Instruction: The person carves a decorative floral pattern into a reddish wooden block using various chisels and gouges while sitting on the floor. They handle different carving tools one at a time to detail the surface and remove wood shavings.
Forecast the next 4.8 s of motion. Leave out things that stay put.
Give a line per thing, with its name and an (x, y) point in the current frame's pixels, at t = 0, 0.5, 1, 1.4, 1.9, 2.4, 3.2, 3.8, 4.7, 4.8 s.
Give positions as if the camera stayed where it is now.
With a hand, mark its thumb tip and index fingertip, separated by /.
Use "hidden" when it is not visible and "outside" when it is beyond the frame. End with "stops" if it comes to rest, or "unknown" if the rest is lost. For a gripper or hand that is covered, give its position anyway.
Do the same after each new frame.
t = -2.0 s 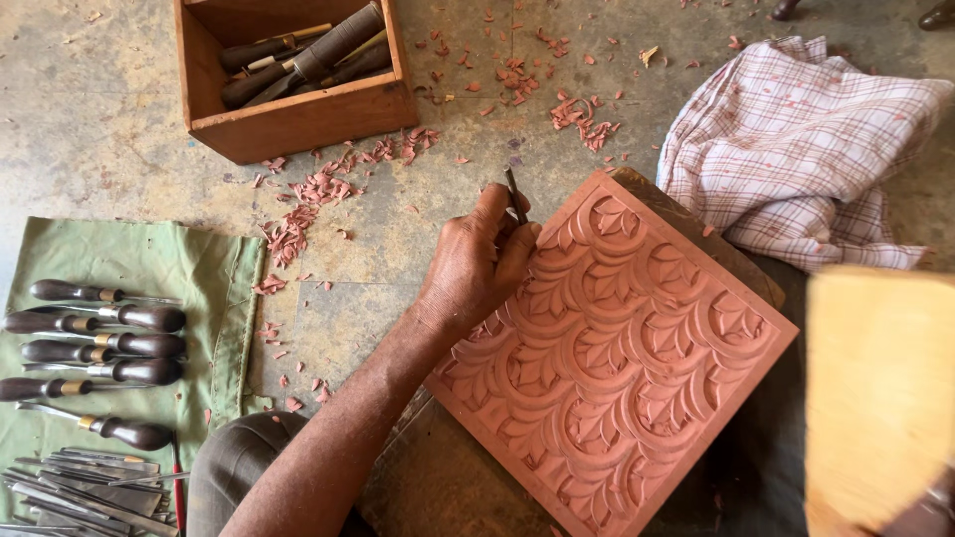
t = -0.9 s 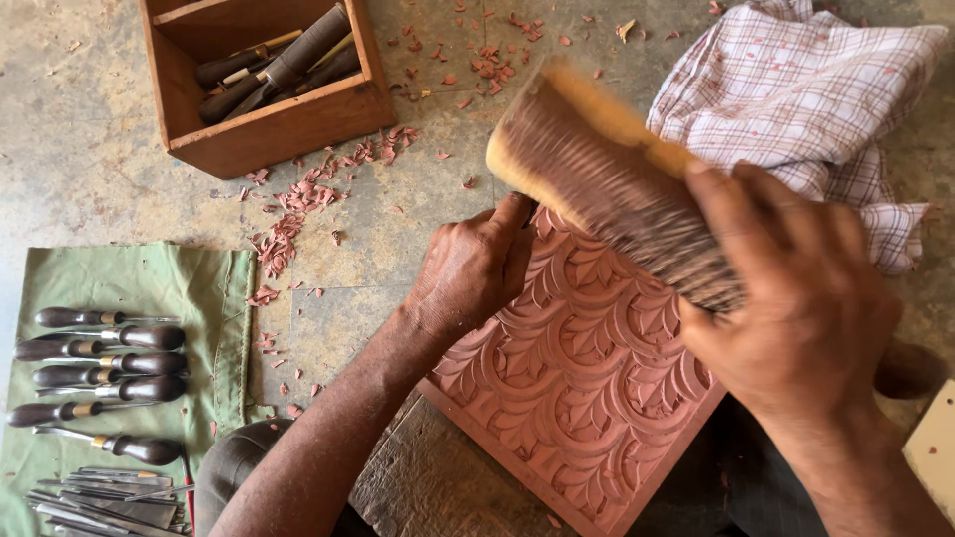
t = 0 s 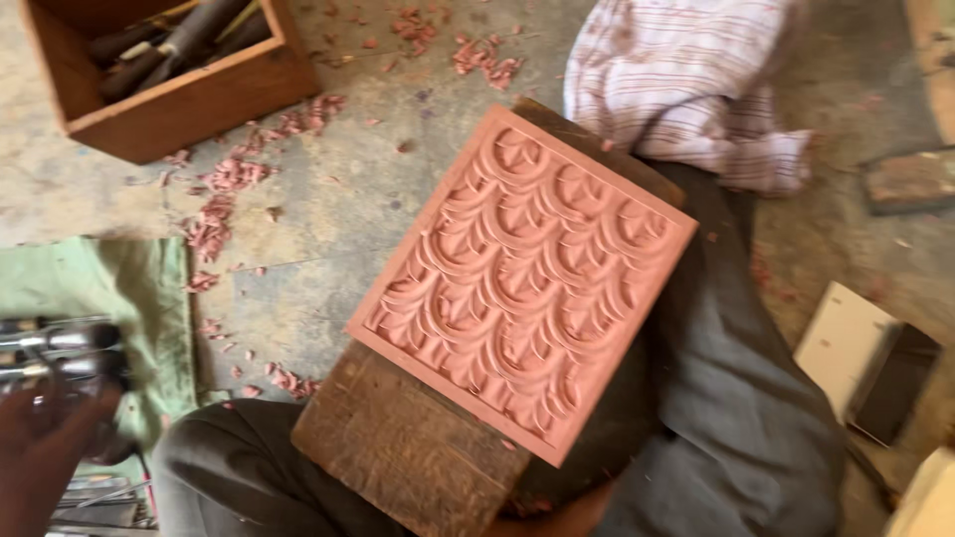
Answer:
bent gouge with dark wooden handle: hidden outside outside outside outside (820, 508) (837, 532) (804, 468) (761, 383) (765, 411)
left hand: (118, 402)/(104, 406) (205, 507)/(191, 498) (198, 483)/(193, 478) (300, 442)/(286, 433) (321, 477)/(301, 471) (365, 461)/(352, 452) (629, 445)/(617, 413) (681, 345)/(531, 276) (660, 340)/(526, 278) (671, 350)/(526, 280)
right hand: (664, 230)/(681, 188) (702, 308)/(719, 282) outside (878, 481)/(878, 465) (851, 506)/(838, 482) (836, 498)/(835, 487) (803, 453)/(786, 375) (723, 397)/(689, 354) (731, 341)/(705, 284) (730, 362)/(694, 306)

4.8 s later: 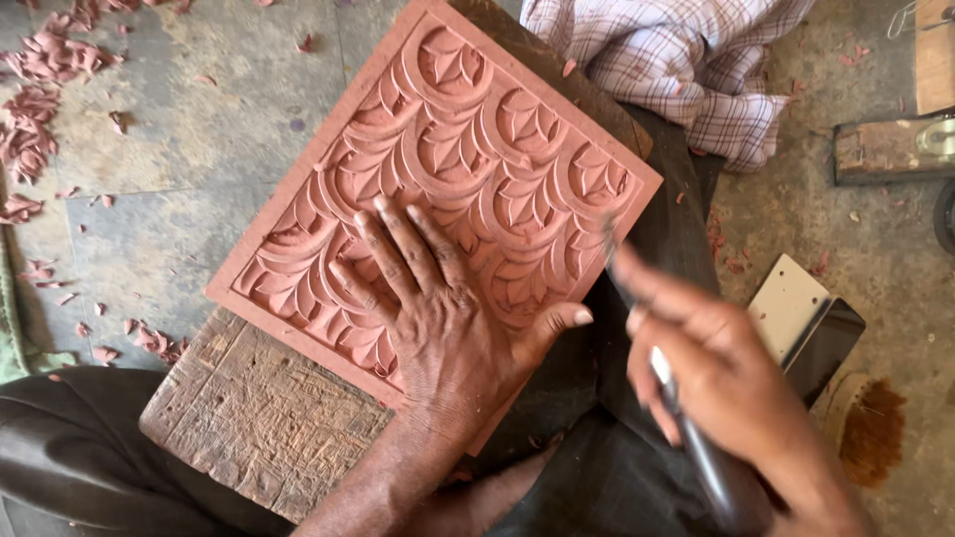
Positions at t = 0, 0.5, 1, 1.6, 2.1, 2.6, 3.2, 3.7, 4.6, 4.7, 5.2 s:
bent gouge with dark wooden handle: (668, 391) (724, 397) (706, 405) (694, 406) (687, 403) (699, 420) (709, 401) (628, 412) (678, 418) (660, 421) (630, 407)
left hand: (576, 308)/(408, 208) (448, 383)/(373, 350) outside (491, 444)/(466, 482) (534, 472)/(493, 500) (571, 390)/(542, 386) (561, 386)/(536, 386) (555, 377)/(550, 369) (549, 385)/(519, 389) (549, 382)/(523, 383) (541, 383)/(529, 385)
right hand: (638, 326)/(608, 256) (690, 342)/(666, 277) (672, 345)/(649, 281) (660, 350)/(641, 290) (649, 352)/(628, 289) (620, 356)/(590, 302) (628, 343)/(587, 299) (600, 351)/(572, 288) (610, 354)/(574, 305) (606, 356)/(568, 300) (602, 334)/(579, 273)

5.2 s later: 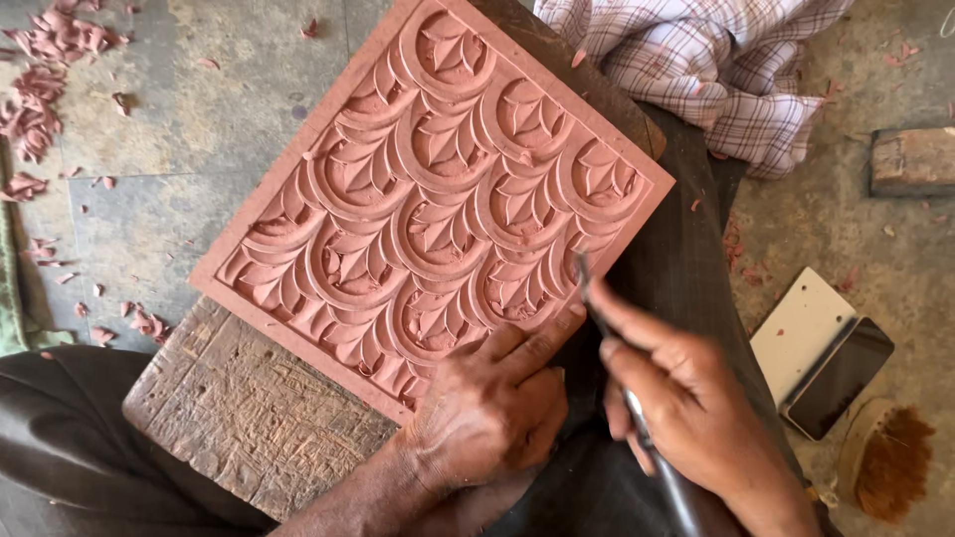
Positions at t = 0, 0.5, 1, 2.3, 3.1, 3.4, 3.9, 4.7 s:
bent gouge with dark wooden handle: (642, 430) (695, 433) (617, 443) (606, 439) (633, 433) (649, 422) (567, 407) (590, 422)
left hand: (546, 397)/(532, 400) (541, 399)/(522, 394) (537, 375)/(526, 384) (534, 362)/(519, 379) (569, 296)/(388, 174) (558, 290)/(387, 172) (548, 264)/(391, 170) (554, 284)/(380, 167)
right hand: (614, 349)/(593, 281) (624, 363)/(581, 305) (575, 362)/(554, 297) (572, 357)/(552, 290) (586, 354)/(563, 297) (594, 347)/(558, 297) (553, 330)/(539, 269) (578, 339)/(570, 277)

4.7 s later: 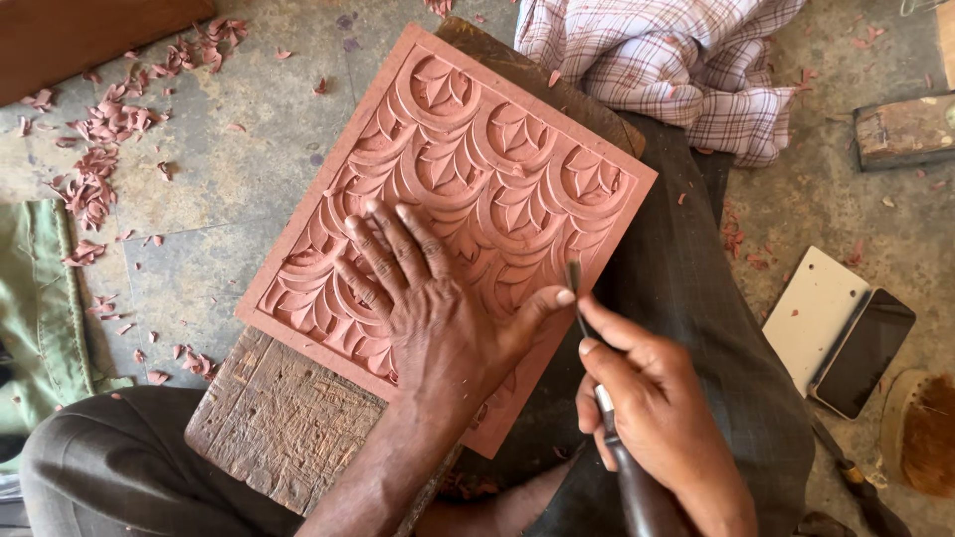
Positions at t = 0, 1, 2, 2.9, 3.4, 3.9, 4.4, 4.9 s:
bent gouge with dark wooden handle: (609, 421) (575, 405) (594, 399) (512, 384) (505, 354) (555, 395) (567, 381) (523, 349)
left hand: (559, 295)/(394, 211) (549, 278)/(394, 210) (557, 272)/(406, 177) (550, 251)/(401, 172) (534, 239)/(402, 170) (524, 245)/(413, 144) (554, 259)/(422, 138) (556, 248)/(419, 136)
right hand: (587, 342)/(575, 288) (556, 335)/(549, 277) (572, 335)/(558, 283) (530, 306)/(545, 259) (529, 292)/(530, 255) (566, 317)/(578, 267) (557, 322)/(558, 273) (535, 297)/(555, 248)

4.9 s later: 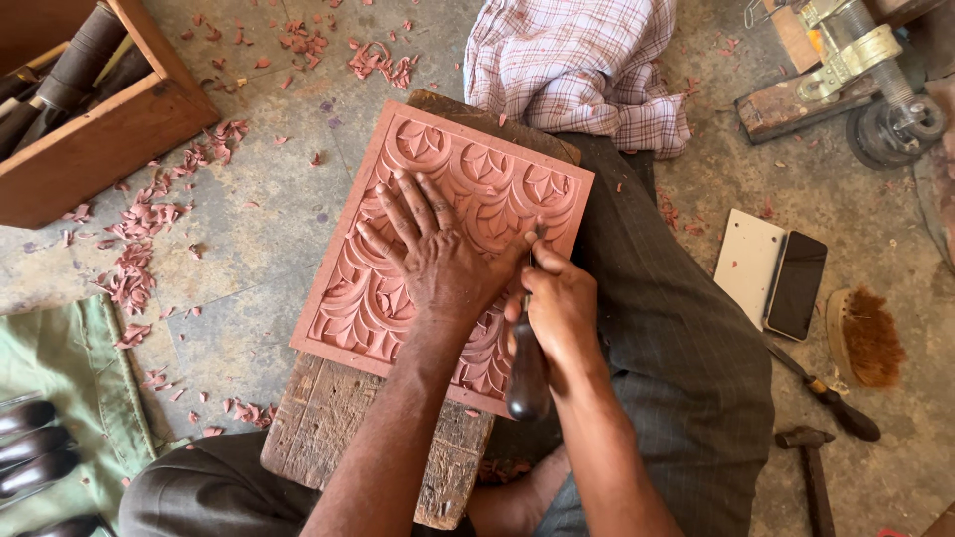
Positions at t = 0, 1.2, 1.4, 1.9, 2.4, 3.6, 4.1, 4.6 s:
bent gouge with dark wooden handle: (527, 321) (567, 332) (558, 330) (531, 322) (548, 323) (539, 311) (519, 290) (580, 279)
left hand: (533, 235)/(413, 174) (536, 246)/(415, 174) (535, 240)/(415, 175) (533, 235)/(415, 173) (534, 239)/(411, 174) (533, 232)/(409, 172) (518, 224)/(411, 174) (484, 227)/(413, 175)
right hand: (526, 275)/(532, 239) (554, 290)/(543, 260) (548, 285)/(545, 256) (530, 277)/(540, 244) (539, 277)/(534, 245) (535, 269)/(529, 239) (524, 247)/(518, 233) (601, 234)/(615, 206)

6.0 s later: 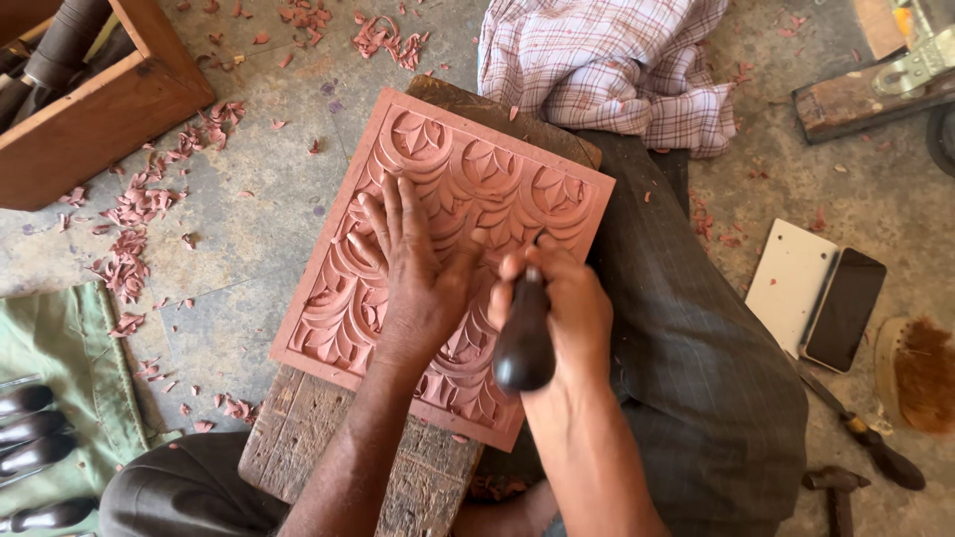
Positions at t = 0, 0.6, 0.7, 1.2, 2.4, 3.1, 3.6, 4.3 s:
bent gouge with dark wooden handle: (531, 291) (638, 364) (637, 374) (637, 370) (634, 340) (554, 320) (625, 331) (555, 296)
left hand: (484, 239)/(401, 175) (537, 443)/(523, 424) (544, 464)/(536, 451) (529, 373)/(514, 380) (498, 288)/(338, 252) (475, 271)/(337, 246) (495, 282)/(337, 248) (475, 270)/(336, 244)
right hand: (536, 246)/(532, 248) (645, 303)/(642, 271) (643, 316)/(634, 287) (648, 326)/(622, 299) (566, 309)/(526, 285) (522, 283)/(497, 235) (559, 302)/(516, 281) (522, 257)/(498, 210)

